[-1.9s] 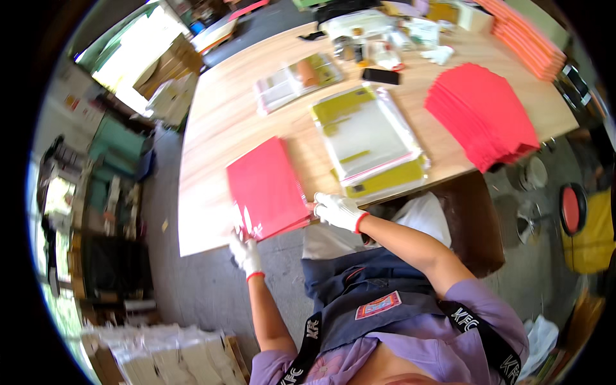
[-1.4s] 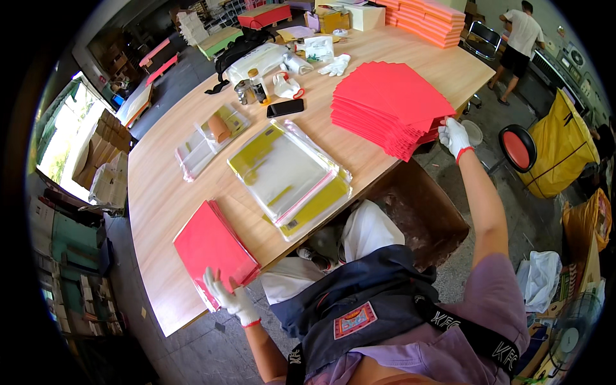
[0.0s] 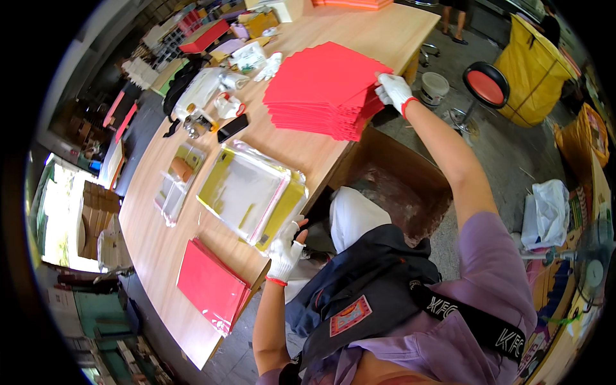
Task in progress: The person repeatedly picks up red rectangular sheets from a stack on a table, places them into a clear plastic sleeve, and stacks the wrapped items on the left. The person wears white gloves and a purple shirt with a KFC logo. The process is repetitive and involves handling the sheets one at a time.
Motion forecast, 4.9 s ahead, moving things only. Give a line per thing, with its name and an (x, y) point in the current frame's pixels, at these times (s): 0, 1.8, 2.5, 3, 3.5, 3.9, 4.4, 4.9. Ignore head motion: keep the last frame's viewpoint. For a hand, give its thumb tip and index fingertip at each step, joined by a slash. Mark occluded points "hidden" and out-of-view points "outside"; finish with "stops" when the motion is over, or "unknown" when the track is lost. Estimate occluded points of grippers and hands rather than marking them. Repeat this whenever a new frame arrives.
red rectangular sheet: (342, 73) (301, 220) (259, 210) (260, 210) (261, 215) (260, 225) (207, 276) (213, 283)
clear sleeve with yellow print: (244, 191) (239, 196) (255, 206) (256, 207) (258, 212) (259, 223) (207, 277) (213, 283)
left hand: (305, 231)/(304, 220) (270, 220)/(262, 215) (297, 252)/(301, 250) (282, 264)/(287, 262) (283, 274)/(277, 268) (275, 274)/(273, 276) (223, 324)/(213, 318) (228, 333)/(214, 333)
right hand: (376, 72)/(377, 83) (360, 218)/(352, 218) (305, 246)/(300, 245) (300, 248)/(298, 245) (382, 215)/(388, 212) (311, 219)/(313, 210) (255, 264)/(257, 264) (290, 195)/(285, 194)

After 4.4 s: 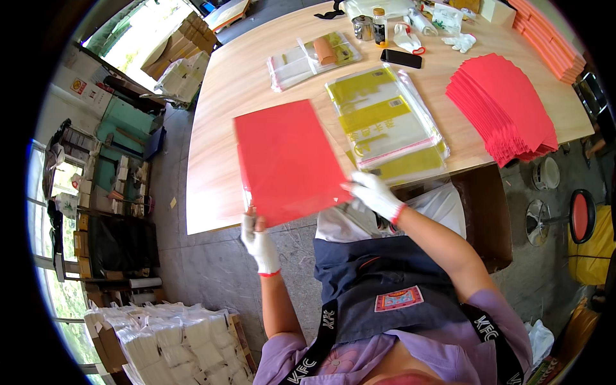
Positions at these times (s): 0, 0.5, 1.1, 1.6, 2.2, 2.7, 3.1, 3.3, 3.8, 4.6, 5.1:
red rectangular sheet: (288, 160) (279, 169) (279, 165) (272, 167) stops
clear sleeve with yellow print: (288, 160) (279, 169) (279, 165) (272, 167) stops
red rectangular sheet: (517, 100) (517, 100) (516, 100) (517, 102) (497, 122) (433, 189) (426, 158) (427, 164) (426, 187) (386, 141) (381, 152)
clear sleeve with yellow print: (379, 116) (379, 116) (379, 116) (379, 116) (381, 113) (375, 111) (368, 108) (371, 107) (377, 125) (386, 139) (382, 150)
left hand: (264, 215)/(258, 201) (254, 224)/(240, 214) (316, 206)/(311, 186) (284, 210)/(279, 200) (388, 154)/(386, 135) (365, 154)/(369, 145) (349, 147)/(356, 137) (359, 149)/(367, 137) (404, 165)/(397, 156) (366, 204)/(369, 206) (359, 218)/(358, 218)
right hand: (347, 186)/(346, 187) (440, 160)/(434, 155) (537, 139)/(537, 151) (545, 139)/(538, 136) (546, 166)/(541, 156) (484, 198)/(473, 191) (472, 186)/(465, 177) (467, 191)/(461, 184) (455, 222)/(451, 216) (380, 209)/(383, 202) (496, 224)/(498, 214)

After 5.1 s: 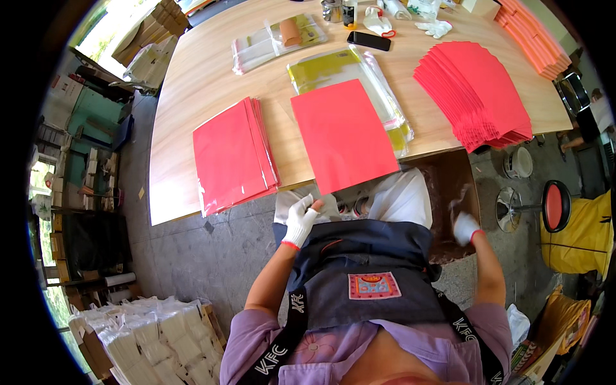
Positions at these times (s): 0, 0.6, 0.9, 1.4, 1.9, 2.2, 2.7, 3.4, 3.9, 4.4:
red rectangular sheet: (343, 135) (339, 142) (332, 150) (231, 154) stops
clear sleeve with yellow print: (343, 133) (340, 142) (332, 150) (231, 154) stops
red rectangular sheet: (490, 87) (490, 87) (490, 87) (490, 87) (490, 87) (490, 87) (499, 96) (429, 132) (394, 155) (392, 165)
clear sleeve with yellow print: (332, 71) (332, 71) (332, 71) (332, 71) (332, 71) (332, 71) (332, 71) (341, 85) (347, 88) (347, 90)
left hand: (320, 202)/(319, 203) (312, 195)/(308, 190) (301, 197)/(294, 176) (214, 202)/(203, 193) (219, 173)/(213, 171) (213, 175)/(199, 168) (278, 152)/(274, 125) (326, 128)/(326, 120) (319, 119)/(327, 117) (346, 148)/(336, 132)
right hand: (466, 210)/(468, 200) (388, 177)/(394, 175) (387, 177)/(383, 179) (272, 170)/(286, 166) (263, 162)/(274, 145) (395, 140)/(393, 125) (510, 125)/(504, 131) (484, 159)/(476, 146) (436, 195)/(431, 188) (423, 210)/(420, 203)

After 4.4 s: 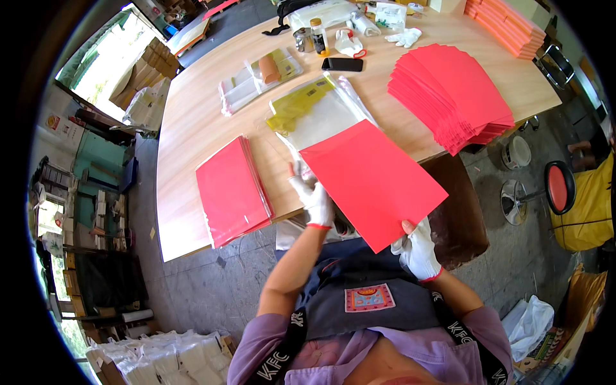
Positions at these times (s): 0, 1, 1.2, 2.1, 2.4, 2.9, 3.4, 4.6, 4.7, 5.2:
red rectangular sheet: (372, 183) (302, 147) (302, 147) (328, 142) (327, 149) (325, 154) (325, 159) (229, 190) stops
clear sleeve with yellow print: (320, 120) (301, 143) (301, 143) (327, 140) (325, 146) (325, 154) (325, 159) (229, 190) stops
left hand: (329, 174)/(318, 161) (269, 204)/(307, 146) (270, 216)/(313, 165) (309, 202)/(312, 203) (315, 211)/(320, 210) (309, 213)/(313, 215) (305, 225)/(304, 217) (212, 236)/(207, 228) (216, 236)/(204, 228) (325, 222)/(324, 221)
right hand: (407, 220)/(404, 214) (383, 228)/(344, 162) (406, 171)/(344, 157) (346, 190)/(339, 191) (329, 207)/(330, 202) (376, 186)/(375, 185) (413, 213)/(418, 204) (266, 208)/(274, 213) (269, 197)/(280, 205) (306, 153)/(303, 159)

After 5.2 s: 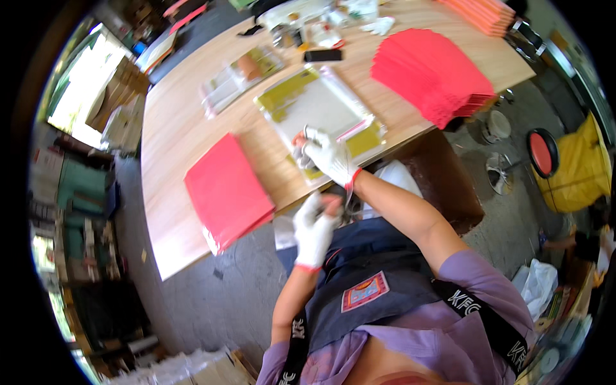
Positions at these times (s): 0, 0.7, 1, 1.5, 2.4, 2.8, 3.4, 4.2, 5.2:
red rectangular sheet: (447, 64) (447, 64) (447, 64) (447, 63) (442, 84) (435, 75) (402, 132) (416, 148) (375, 168)
left hand: (333, 204)/(331, 204) (356, 206)/(354, 211) (255, 273)/(256, 278) (279, 261)/(275, 260) (367, 200)/(366, 193) (351, 219)/(353, 220) (312, 153)/(311, 145) (316, 161)/(315, 156) (293, 151)/(302, 140)
right hand: (302, 140)/(299, 146) (371, 141)/(372, 138) (455, 104)/(459, 101) (455, 97)/(457, 92) (468, 115)/(468, 123) (477, 97)/(467, 102) (463, 139)/(455, 132) (476, 163)/(468, 161) (437, 179)/(432, 180)

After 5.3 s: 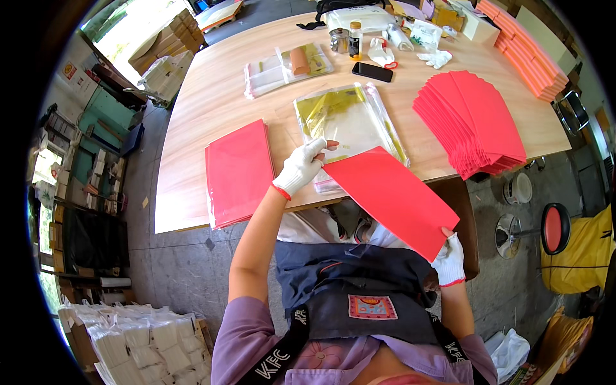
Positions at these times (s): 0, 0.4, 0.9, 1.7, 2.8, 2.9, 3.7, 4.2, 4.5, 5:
red rectangular sheet: (392, 199) (408, 193) (409, 189) (417, 168) (382, 198) (373, 189) (355, 150) (356, 155) (351, 153) (341, 171)
clear sleeve with yellow print: (343, 128) (353, 125) (352, 125) (363, 127) (342, 130) (344, 136) (354, 147) (355, 152) (350, 150) (341, 171)
left hand: (316, 156)/(331, 147) (325, 164)/(325, 154) (352, 160)/(355, 162) (354, 146)/(355, 148) (364, 193)/(366, 191) (366, 206)/(368, 204) (330, 208)/(335, 211) (326, 216)/(326, 217) (330, 216)/(332, 209) (310, 213)/(306, 204)
right hand: (445, 227)/(440, 226) (448, 225)/(444, 218) (451, 224)/(448, 224) (457, 212)/(457, 220) (420, 230)/(413, 226) (405, 223)/(400, 219) (341, 214)/(344, 209) (465, 237)/(467, 238) (417, 214)/(419, 198) (395, 195)/(393, 204)

